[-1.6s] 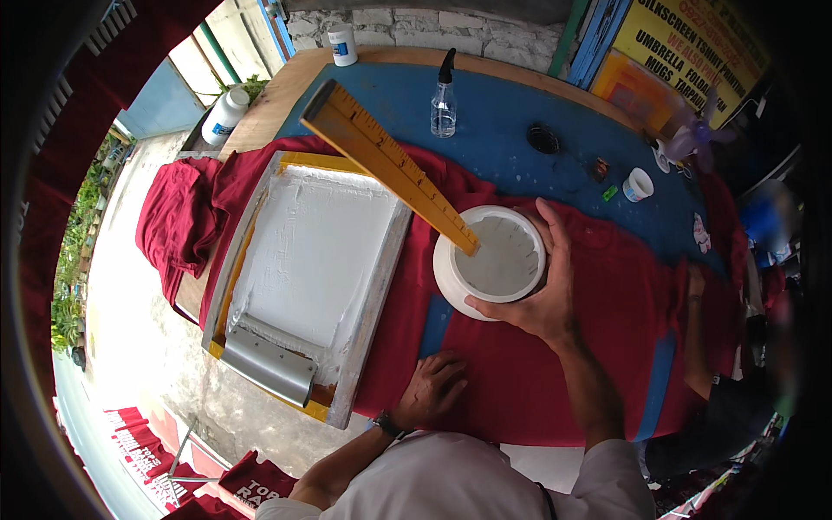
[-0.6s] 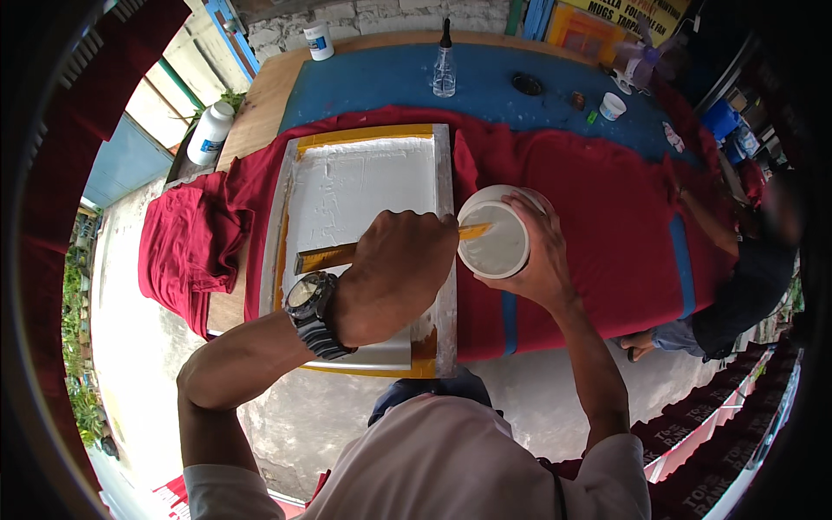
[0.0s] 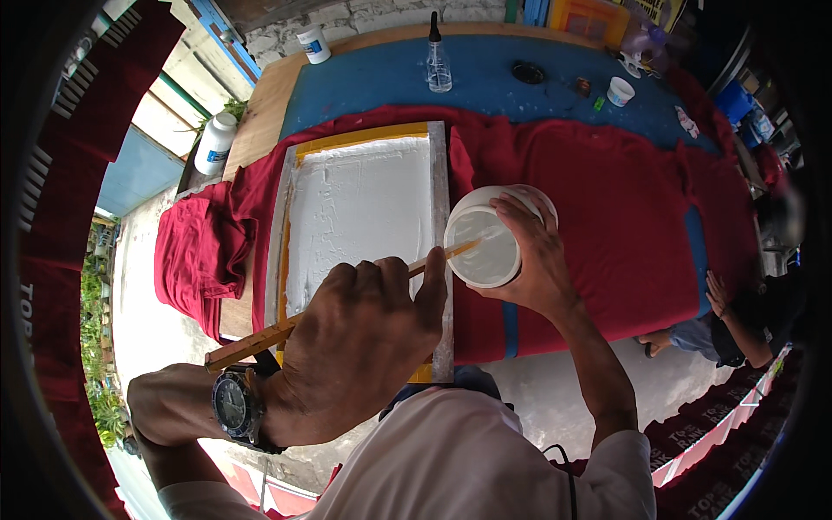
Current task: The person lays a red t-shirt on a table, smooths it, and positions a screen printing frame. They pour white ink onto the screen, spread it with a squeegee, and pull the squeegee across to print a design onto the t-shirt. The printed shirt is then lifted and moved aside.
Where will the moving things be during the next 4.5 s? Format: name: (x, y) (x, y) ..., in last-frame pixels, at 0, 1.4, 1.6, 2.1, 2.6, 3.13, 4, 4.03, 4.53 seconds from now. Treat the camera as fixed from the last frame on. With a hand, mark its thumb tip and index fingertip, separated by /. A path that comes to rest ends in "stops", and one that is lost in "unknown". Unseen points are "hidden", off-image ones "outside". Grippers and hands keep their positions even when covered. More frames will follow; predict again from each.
white plastic ink jar: (495, 239) (467, 215) (467, 205) (482, 197) (490, 197) (488, 197) (478, 200) (476, 200) (465, 201)
yellow ruler with ink-coated end: (419, 266) (410, 233) (383, 224) (308, 205) (330, 187) (321, 195) (268, 205) (266, 204) (344, 191)
left hand: (394, 300)/(426, 255) (367, 231)/(377, 229) (328, 225)/(342, 221) (225, 223)/(243, 212) (289, 199)/(291, 193) (285, 207)/(287, 202) (221, 231)/(225, 239) (216, 232)/(221, 239) (265, 194)/(264, 198)
right hand: (476, 282)/(490, 209) (454, 258)/(464, 182) (454, 247)/(472, 168) (469, 228)/(513, 148) (478, 228)/(526, 148) (474, 228)/(523, 149) (466, 230)/(508, 154) (465, 229)/(505, 154) (451, 232)/(479, 160)

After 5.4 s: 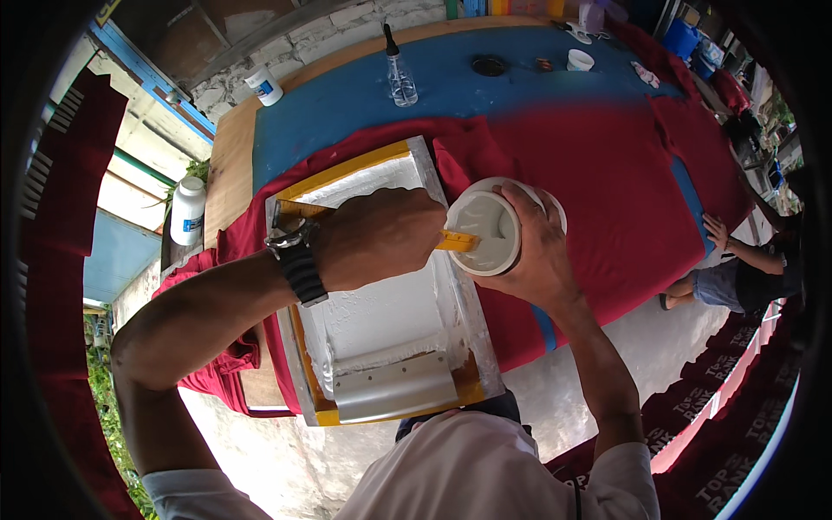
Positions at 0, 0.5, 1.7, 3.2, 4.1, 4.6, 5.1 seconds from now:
white plastic ink jar: (495, 229) (502, 218) (505, 206) (494, 210) (493, 226) (494, 230) (501, 220)
yellow ruler with ink-coated end: (451, 240) (438, 226) (287, 254) (250, 277) (374, 251) (454, 244) (426, 225)
left hand: (433, 235)/(415, 237) (407, 223)/(391, 236) (253, 280)/(250, 279) (229, 313)/(229, 309) (419, 249)/(427, 238) (433, 245)/(419, 243) (404, 221)/(380, 241)
right hand: (474, 266)/(501, 189) (480, 259)/(515, 175) (494, 234)/(532, 149) (488, 237)/(518, 152) (467, 259)/(490, 185) (472, 268)/(496, 194) (480, 258)/(515, 180)

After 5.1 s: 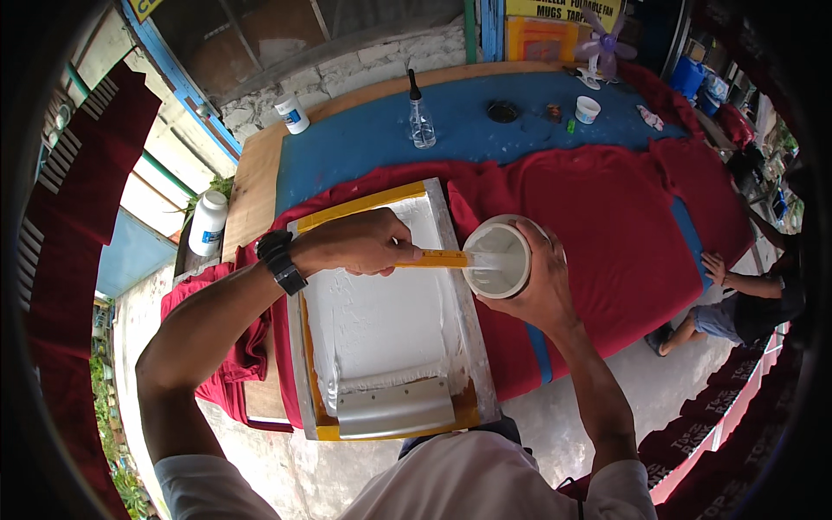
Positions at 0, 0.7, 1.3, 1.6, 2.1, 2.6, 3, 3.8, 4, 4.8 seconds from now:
yellow ruler with ink-coated end: (437, 259) (319, 278) (308, 278) (299, 279) (289, 282) (275, 291) (279, 293) (382, 256) (360, 261) (463, 268)
left hand: (418, 253)/(395, 270) (261, 294)/(258, 311) (281, 298)/(277, 298) (280, 299)/(277, 300) (269, 302)/(268, 302) (241, 315)/(244, 331) (246, 320)/(249, 315) (348, 254)/(330, 258) (426, 268)/(425, 259) (457, 261)/(431, 266)
right hand: (483, 291)/(517, 222) (497, 272)/(539, 200) (503, 267)/(538, 196) unknown

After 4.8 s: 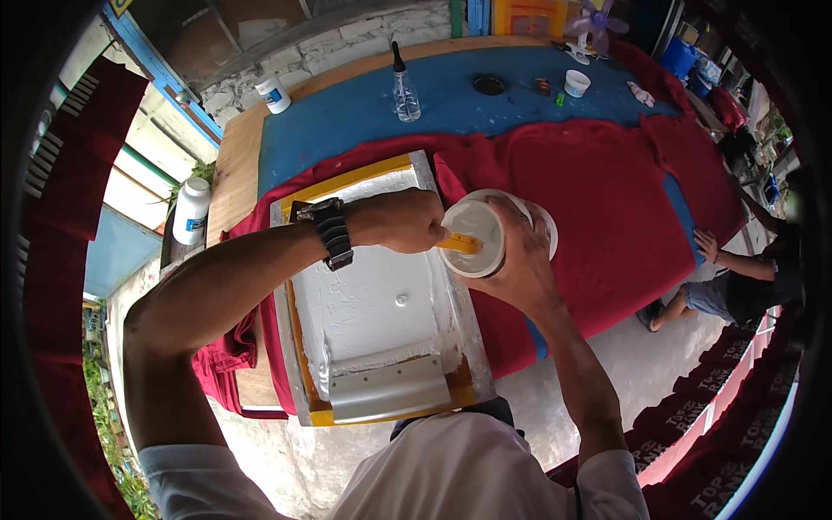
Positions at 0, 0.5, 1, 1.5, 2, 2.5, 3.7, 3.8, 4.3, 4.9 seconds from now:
white plastic ink jar: (485, 234) (492, 228) (498, 218) (515, 218) (528, 218) (525, 215) (508, 208) (510, 208) (506, 207) (515, 211)
yellow ruler with ink-coated end: (454, 240) (424, 226) (361, 236) (275, 268) (290, 270) (285, 279) (275, 273) (282, 273) (285, 271) (278, 281)
left hand: (447, 234)/(419, 240) (399, 221)/(372, 239) (309, 244)/(289, 264) (242, 294)/(241, 300) (267, 291)/(266, 291) (269, 298)/(265, 299) (254, 300)/(253, 302) (255, 300)/(255, 303) (259, 297)/(258, 300) (259, 303)/(258, 308)
right hand: (463, 268)/(490, 201) (470, 260)/(506, 190) (481, 245)/(526, 175) (498, 237)/(547, 166) (519, 231)/(570, 166) (518, 228)/(563, 163) (487, 235)/(541, 162) (487, 234)/(542, 163) (482, 236)/(533, 164) (498, 232)/(552, 168)

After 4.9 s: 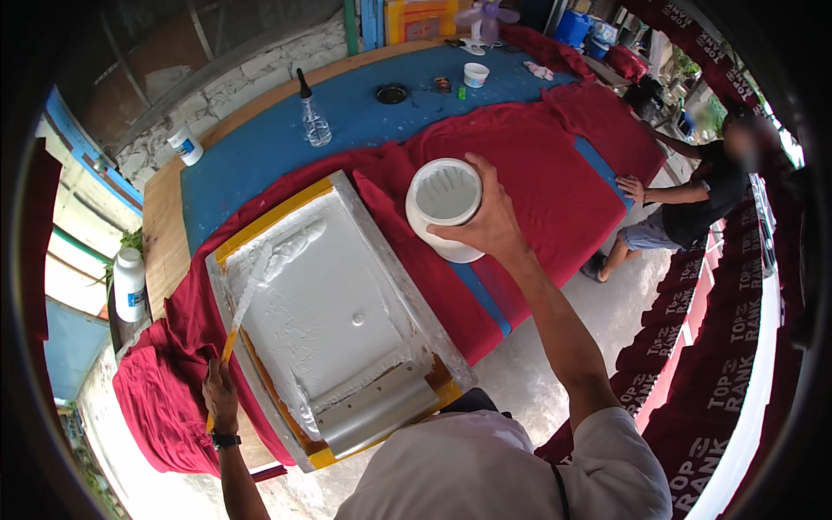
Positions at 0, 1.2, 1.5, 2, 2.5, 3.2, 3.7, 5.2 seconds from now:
white plastic ink jar: (445, 204) (444, 211) (444, 211) (441, 205) (439, 208) (435, 215) stops
yellow ruler with ink-coated end: (233, 335) (230, 353) (238, 334) (251, 334) (248, 353) (201, 296) (353, 217) (375, 206)
left hand: (221, 363)/(221, 368) (213, 381)/(221, 400) (222, 365)/(225, 380) (235, 356)/(239, 365) (233, 376)/(237, 394) (149, 351)/(144, 340) (314, 215)/(279, 230) (358, 201)/(321, 223)
right hand: (433, 228)/(470, 156) (435, 234)/(469, 160) (433, 233)/(468, 161) (425, 235)/(461, 164) (426, 238)/(463, 166) (422, 245)/(455, 176) (413, 252)/(442, 183) (426, 249)/(454, 172)

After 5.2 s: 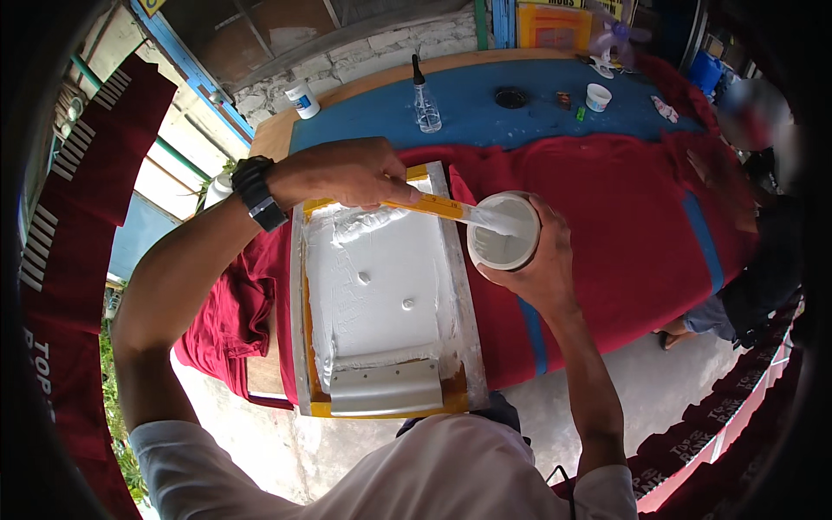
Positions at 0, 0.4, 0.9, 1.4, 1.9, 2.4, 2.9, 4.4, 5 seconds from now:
yellow ruler with ink-coated end: (439, 207) (382, 209) (290, 246) (342, 252) (338, 251) (324, 258) (278, 261) (472, 234) (440, 218)
left hand: (422, 198)/(386, 208) (337, 205)/(311, 222) (250, 261)/(250, 274) (322, 267)/(318, 266) (320, 268)/(316, 266) (300, 277)/(298, 280) (244, 292)/(244, 292) (467, 220)/(441, 219) (414, 204)/(389, 220)
right hand: (485, 262)/(530, 195) (491, 251)/(541, 184) (502, 242)/(552, 178) (501, 243)/(553, 178) (500, 241)/(549, 176) (500, 243)/(549, 178) (489, 251)/(537, 185) (472, 264)/(513, 200) (482, 261)/(530, 193)

